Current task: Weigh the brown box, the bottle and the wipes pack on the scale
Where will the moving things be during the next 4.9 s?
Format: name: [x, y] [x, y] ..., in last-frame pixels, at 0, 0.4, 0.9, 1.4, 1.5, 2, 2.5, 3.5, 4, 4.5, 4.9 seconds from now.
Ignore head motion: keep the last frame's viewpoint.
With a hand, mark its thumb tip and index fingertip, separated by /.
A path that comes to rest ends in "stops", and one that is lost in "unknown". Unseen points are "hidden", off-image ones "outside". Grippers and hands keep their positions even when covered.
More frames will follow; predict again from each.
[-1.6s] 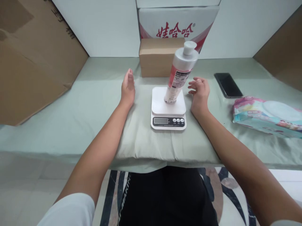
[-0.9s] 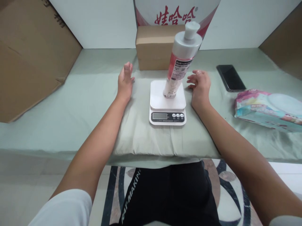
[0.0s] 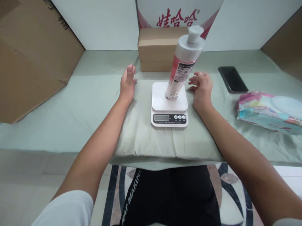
white bottle with pink label: [183, 64] [183, 64] [183, 64] [184, 64] [184, 64] [241, 47] [241, 52] stops
small brown cardboard box: [159, 50] [159, 50] [159, 50] [159, 50] [159, 50] [159, 50] [159, 50] [183, 61] [180, 76] [180, 77] [169, 39]
left hand: [126, 64]/[134, 63] [126, 64]/[134, 61] [126, 65]/[135, 62] [129, 65]/[136, 63] [129, 65]/[136, 62] [127, 65]/[133, 63] [128, 64]/[133, 62] [125, 97]/[139, 80] [127, 115]/[136, 96] [125, 113]/[133, 92] [123, 52]/[139, 51]
right hand: [199, 71]/[194, 76] [199, 71]/[193, 77] [192, 79]/[186, 75] [169, 93]/[173, 80] [169, 93]/[172, 80] [209, 70]/[219, 65] [216, 72]/[242, 56] [206, 100]/[229, 70] [200, 106]/[221, 80] [206, 106]/[230, 78] [194, 57]/[207, 33]

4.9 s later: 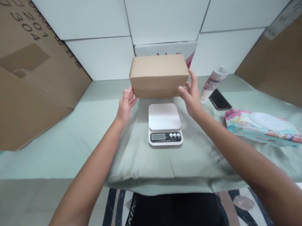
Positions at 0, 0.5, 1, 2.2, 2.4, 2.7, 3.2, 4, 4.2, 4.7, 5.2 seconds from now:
pink and blue wipes pack: [262, 127] [262, 127] [262, 127] [164, 110] stops
left hand: [124, 88]/[137, 84] [132, 86]/[136, 83] [213, 112]/[201, 89] [159, 122]/[148, 94] [159, 122]/[149, 95] [158, 122]/[147, 94] [104, 99]/[114, 87] [93, 101]/[114, 100] [96, 102]/[110, 102] [118, 105]/[110, 100] [111, 101]/[111, 99]
right hand: [179, 88]/[186, 71] [178, 80]/[180, 70] unknown

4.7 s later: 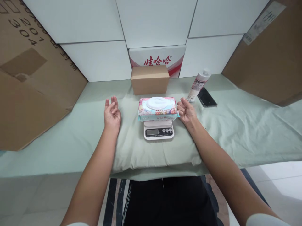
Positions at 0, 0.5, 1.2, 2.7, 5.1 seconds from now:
pink and blue wipes pack: [158, 108] [158, 108] [158, 108] [156, 109] [229, 114]
left hand: [115, 104]/[108, 100] [108, 101]/[108, 99] [98, 100]/[107, 99] [151, 120]/[142, 97] unknown
right hand: [179, 95]/[186, 104] [187, 94]/[184, 95] [181, 104]/[187, 100] [165, 118]/[170, 97] [194, 95]/[196, 95]

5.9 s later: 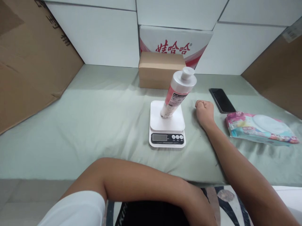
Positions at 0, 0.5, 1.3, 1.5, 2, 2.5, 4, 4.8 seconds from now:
white bottle with pink label: [177, 94] [177, 94] [212, 78] [219, 84] [222, 86] [230, 84] stops
small brown cardboard box: [160, 70] [160, 70] [160, 70] [160, 70] [160, 70] [160, 70] [174, 98] [172, 97]
left hand: outside outside outside outside outside [140, 55]/[136, 57] [130, 112]/[132, 97] [106, 97]/[113, 90]
right hand: [198, 106]/[200, 110] [199, 102]/[195, 104] [193, 94]/[200, 87] [205, 93]/[213, 89] [207, 94]/[217, 89] [195, 91]/[207, 76] [201, 118]/[216, 96] [210, 112]/[219, 92]

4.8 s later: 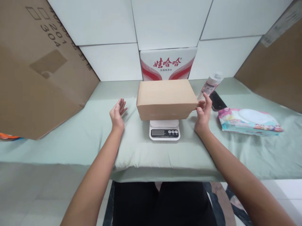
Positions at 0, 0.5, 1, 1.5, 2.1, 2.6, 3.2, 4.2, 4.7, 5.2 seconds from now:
white bottle with pink label: [210, 86] [210, 86] [210, 86] [210, 86] [205, 86] [167, 97] [167, 97] [205, 87] stops
small brown cardboard box: [166, 99] [166, 99] [167, 84] [163, 83] stops
pink and blue wipes pack: [249, 121] [249, 121] [249, 121] [249, 121] [249, 121] [249, 121] [249, 121] [249, 121] [251, 123] [181, 103]
left hand: [117, 103]/[122, 98] [122, 105]/[127, 100] [134, 96]/[141, 92] [139, 86]/[146, 85] [131, 88]/[139, 85] [132, 87]/[140, 85] [131, 88]/[139, 85] [138, 86]/[138, 77] [245, 134]/[233, 105] [178, 121]/[166, 91]
right hand: [196, 108]/[203, 93] [195, 109]/[199, 93] [188, 97]/[195, 78] [186, 88]/[190, 77] [190, 95]/[197, 92] [161, 112]/[163, 102] [163, 112]/[164, 99] [223, 99]/[236, 87] [280, 119]/[267, 111] unknown

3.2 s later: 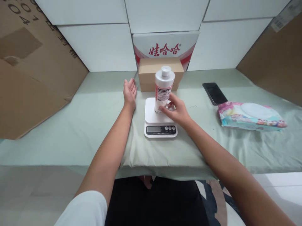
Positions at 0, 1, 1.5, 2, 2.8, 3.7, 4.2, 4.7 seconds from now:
white bottle with pink label: [163, 90] [207, 78] stops
pink and blue wipes pack: [251, 116] [251, 116] [254, 118] [180, 97] [160, 102] [185, 106] [261, 126] [267, 127]
left hand: [123, 79]/[133, 76] [129, 77]/[130, 66] [246, 131]/[235, 98] [176, 117]/[162, 82] [148, 115]/[143, 89] [176, 126]/[167, 90] [258, 138]/[244, 106] [123, 82]/[116, 76]
right hand: [159, 107]/[161, 92] [227, 92]/[243, 77] [285, 114]/[272, 106] unknown

